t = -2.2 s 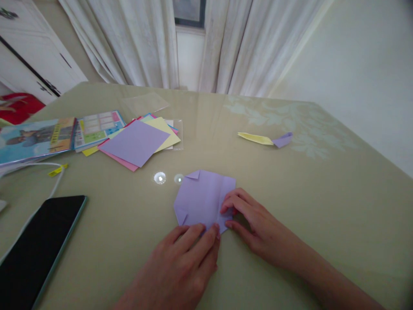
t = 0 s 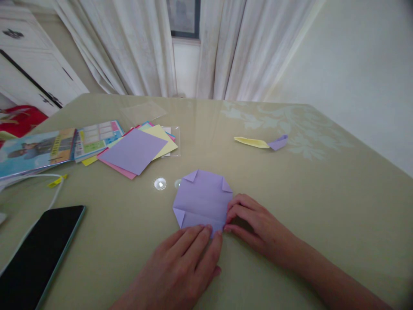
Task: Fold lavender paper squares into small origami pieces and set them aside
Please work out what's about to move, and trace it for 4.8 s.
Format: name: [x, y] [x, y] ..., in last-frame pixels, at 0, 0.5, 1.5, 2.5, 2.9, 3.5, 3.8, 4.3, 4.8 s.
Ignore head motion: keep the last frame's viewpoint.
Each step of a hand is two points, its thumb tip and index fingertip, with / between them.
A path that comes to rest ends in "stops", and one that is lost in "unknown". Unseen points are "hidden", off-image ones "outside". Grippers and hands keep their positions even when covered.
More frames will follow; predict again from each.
left hand: [217, 263]/[223, 237] [216, 257]/[222, 232] [215, 259]/[221, 228] [215, 256]/[220, 230] [217, 257]/[220, 230] [218, 267]/[220, 234] [216, 264]/[222, 230] [217, 266]/[217, 236] [212, 267]/[216, 238]
right hand: [225, 226]/[227, 227] [232, 229]/[227, 230] [235, 232]/[225, 229] [232, 234]/[226, 228] [231, 238]/[223, 231] [231, 237]/[227, 232] [230, 237]/[228, 233] [223, 239]/[220, 235] [228, 235]/[225, 231]

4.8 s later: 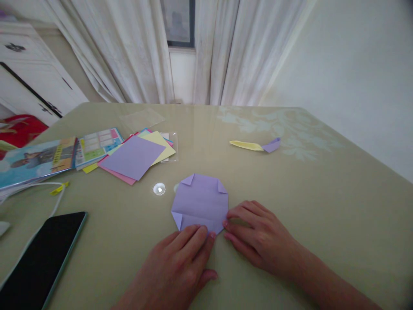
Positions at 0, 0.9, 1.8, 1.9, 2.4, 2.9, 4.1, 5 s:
folded lavender origami paper: [200, 205] [201, 199] [204, 213] [204, 214] [205, 222] [205, 223] [211, 216] [206, 209]
left hand: [211, 270]/[214, 241] [180, 214]/[185, 219] [185, 205]/[187, 205] [186, 206]/[187, 205] [190, 216]/[190, 213] [190, 216]/[193, 215] [191, 214]/[193, 212] [186, 202]/[186, 205]
right hand: [225, 236]/[223, 233] [221, 218]/[222, 218] [222, 203]/[223, 207] [221, 205]/[223, 207] [222, 211]/[219, 204] [219, 216]/[219, 205] [227, 200]/[228, 206] [224, 198]/[223, 198]

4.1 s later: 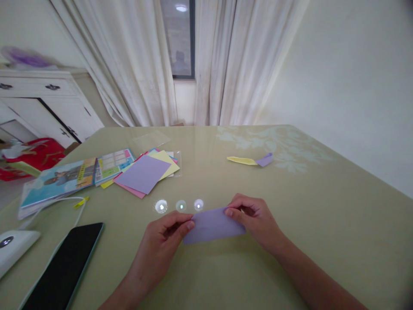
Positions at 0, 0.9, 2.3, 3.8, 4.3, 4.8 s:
folded lavender origami paper: [212, 225] [207, 218] [217, 222] stops
left hand: [194, 222]/[196, 222] [190, 211]/[189, 215] [197, 244]/[206, 239] [205, 235]/[203, 239] [191, 244]/[203, 245] [185, 243]/[204, 242]
right hand: [224, 209]/[227, 215] [222, 208]/[222, 209] [204, 258]/[212, 247] [215, 234]/[214, 235] [213, 234]/[213, 236] [212, 236]/[209, 237]

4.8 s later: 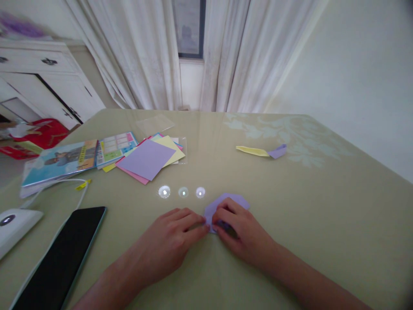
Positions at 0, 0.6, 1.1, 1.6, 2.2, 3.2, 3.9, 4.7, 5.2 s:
folded lavender origami paper: [224, 211] [224, 212] [214, 214] [205, 210] [201, 206] stops
left hand: [190, 232]/[209, 232] [200, 242]/[211, 230] [181, 226]/[201, 224] [211, 231]/[216, 222] [213, 229]/[209, 228] [207, 221]/[206, 224] [208, 222]/[206, 224] [206, 219]/[208, 220] [206, 216]/[209, 215]
right hand: [217, 226]/[214, 228] [219, 249]/[218, 235] [232, 227]/[227, 221] [226, 239]/[217, 228] [217, 227]/[215, 227] [222, 240]/[217, 236] [223, 243]/[214, 234] [221, 246]/[214, 235] [219, 246]/[214, 236]

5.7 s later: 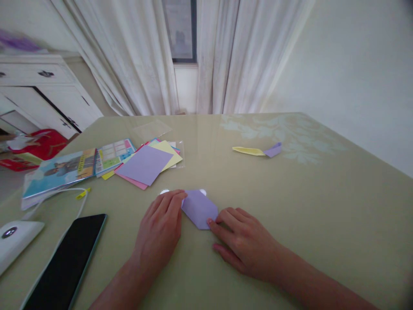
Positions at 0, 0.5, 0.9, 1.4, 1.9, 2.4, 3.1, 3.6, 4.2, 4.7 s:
folded lavender origami paper: [200, 209] [201, 204] [198, 204] [199, 198] [198, 195] [200, 199] [204, 203] [211, 205] [207, 201] [206, 207]
left hand: [180, 206]/[190, 198] [184, 205]/[193, 197] [184, 205]/[190, 201] [186, 205]/[190, 199] [183, 203]/[188, 201] [183, 205]/[188, 193] [184, 204]/[189, 194] [200, 216]/[199, 205] [193, 219]/[194, 201] [190, 219]/[193, 222]
right hand: [215, 245]/[209, 226] [212, 236]/[207, 216] [206, 234]/[207, 205] [204, 225]/[211, 195] [211, 204]/[211, 192] [214, 205]/[212, 183] [222, 190]/[219, 186] [228, 188]/[227, 189] [223, 200]/[219, 183] [217, 207]/[215, 194]

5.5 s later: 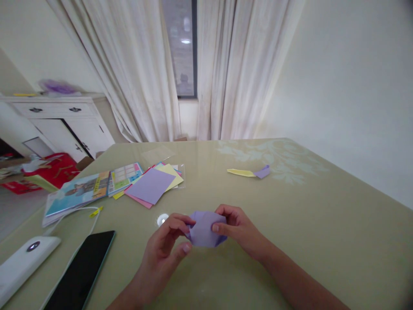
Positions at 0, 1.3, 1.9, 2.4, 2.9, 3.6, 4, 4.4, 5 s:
folded lavender origami paper: [206, 229] [211, 257] [209, 254] [205, 242] [202, 208] [200, 207] [203, 208] [201, 208] [199, 208]
left hand: [190, 239]/[187, 233] [196, 235]/[196, 242] [194, 231]/[196, 237] [199, 229]/[197, 236] [199, 235]/[189, 222] [195, 230]/[188, 215] [200, 234]/[193, 215] [202, 236]/[192, 218] [194, 236]/[200, 216]
right hand: [212, 229]/[217, 224] [206, 238]/[210, 240] [205, 232]/[207, 230] [208, 221]/[207, 215] [210, 217]/[217, 216] [211, 219]/[215, 213] [205, 231]/[205, 224] [203, 237]/[204, 234] [202, 244]/[198, 228]

